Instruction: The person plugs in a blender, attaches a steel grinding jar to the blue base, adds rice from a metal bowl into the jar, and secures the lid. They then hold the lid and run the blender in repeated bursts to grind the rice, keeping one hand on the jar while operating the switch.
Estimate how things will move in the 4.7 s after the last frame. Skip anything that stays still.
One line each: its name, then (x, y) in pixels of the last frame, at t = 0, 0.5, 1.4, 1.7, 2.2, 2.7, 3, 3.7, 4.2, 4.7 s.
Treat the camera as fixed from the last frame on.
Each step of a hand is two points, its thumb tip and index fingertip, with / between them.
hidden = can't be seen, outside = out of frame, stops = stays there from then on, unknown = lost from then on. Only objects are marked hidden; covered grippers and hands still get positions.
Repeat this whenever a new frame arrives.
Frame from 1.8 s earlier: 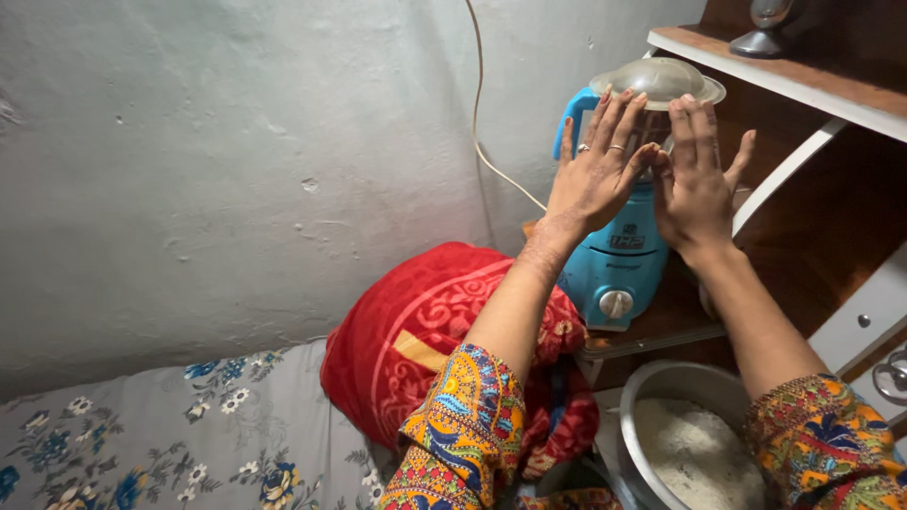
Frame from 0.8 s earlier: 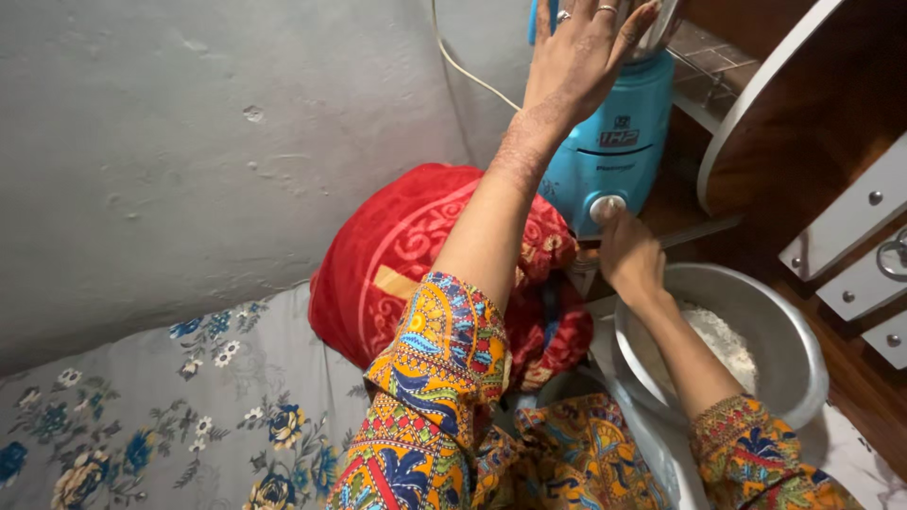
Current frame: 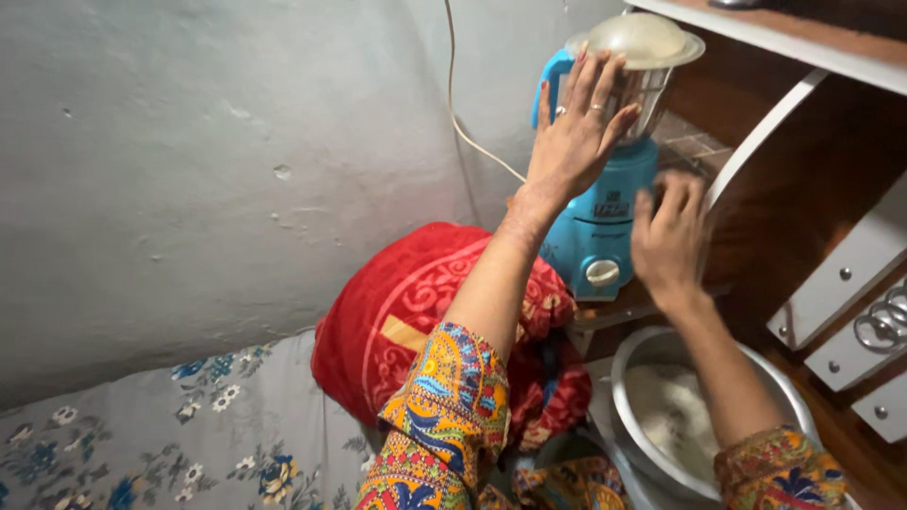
left hand: (633, 112)/(617, 55) (631, 112)/(614, 54) (628, 116)/(623, 78) (632, 118)/(617, 78) (634, 117)/(618, 61) stops
right hand: (638, 195)/(660, 182) (644, 124)/(671, 56) (598, 272)/(625, 274) (595, 276)/(612, 274) (631, 159)/(663, 96) (630, 119)/(657, 58) (628, 121)/(655, 57) (642, 119)/(661, 60) (640, 122)/(658, 67) (629, 130)/(661, 64)

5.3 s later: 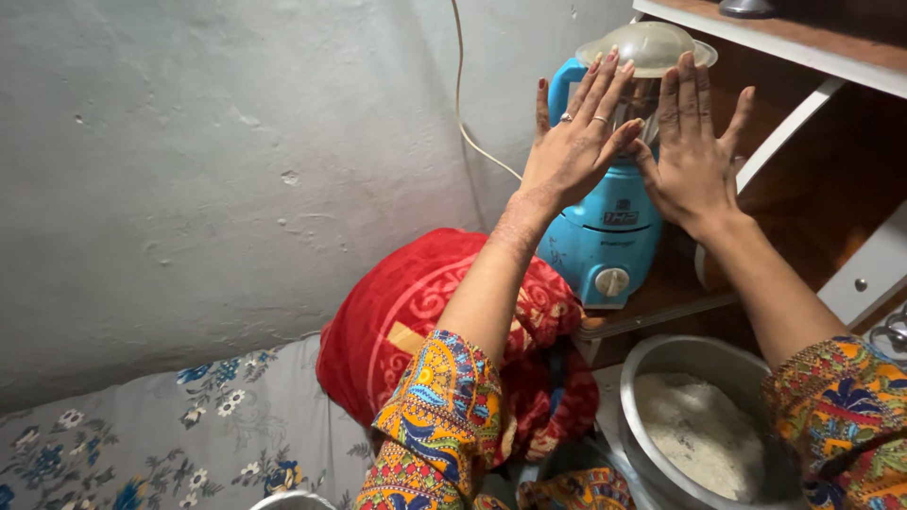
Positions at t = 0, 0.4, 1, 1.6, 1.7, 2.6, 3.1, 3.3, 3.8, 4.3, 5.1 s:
left hand: (637, 128)/(627, 65) (638, 129)/(626, 66) (649, 122)/(626, 66) (645, 128)/(626, 66) (644, 128)/(625, 66) (644, 118)/(626, 67) (646, 125)/(619, 116) (644, 123)/(623, 90) (641, 122)/(625, 65) stops
right hand: (628, 145)/(671, 73) (624, 145)/(671, 71) (623, 145)/(676, 71) (628, 138)/(675, 71) (628, 139)/(675, 72) (602, 277)/(615, 279) (625, 279)/(618, 286) (625, 279)/(624, 291) (629, 210)/(656, 181) (647, 130)/(672, 57) (628, 136)/(667, 62)

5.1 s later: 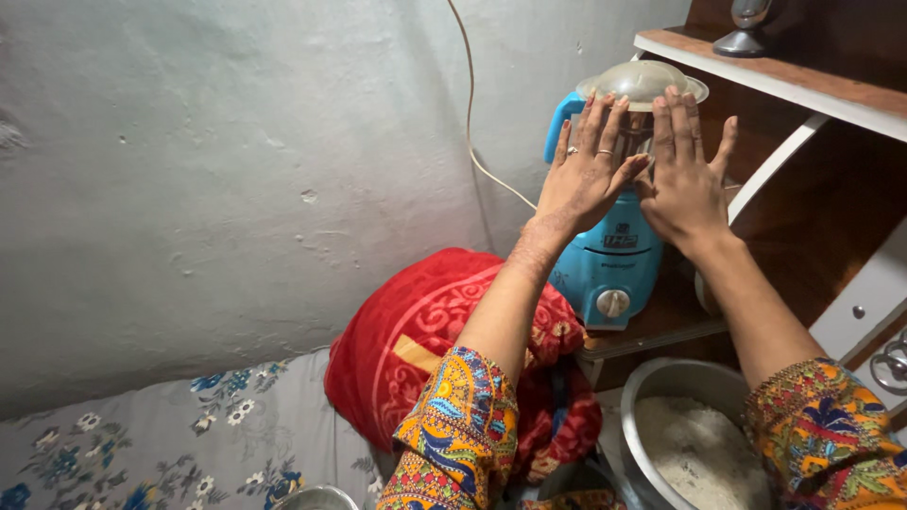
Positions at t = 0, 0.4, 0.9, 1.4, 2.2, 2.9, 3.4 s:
left hand: (644, 161)/(620, 100) (643, 161)/(621, 101) (622, 167)/(621, 98) (624, 167)/(617, 130) (630, 160)/(623, 98) (629, 164)/(620, 104) (632, 153)/(623, 112)
right hand: (626, 164)/(661, 99) (631, 178)/(663, 101) (633, 245)/(653, 221) (620, 308)/(622, 308) (623, 272)/(649, 274) (638, 202)/(666, 152) (615, 297)/(632, 302)

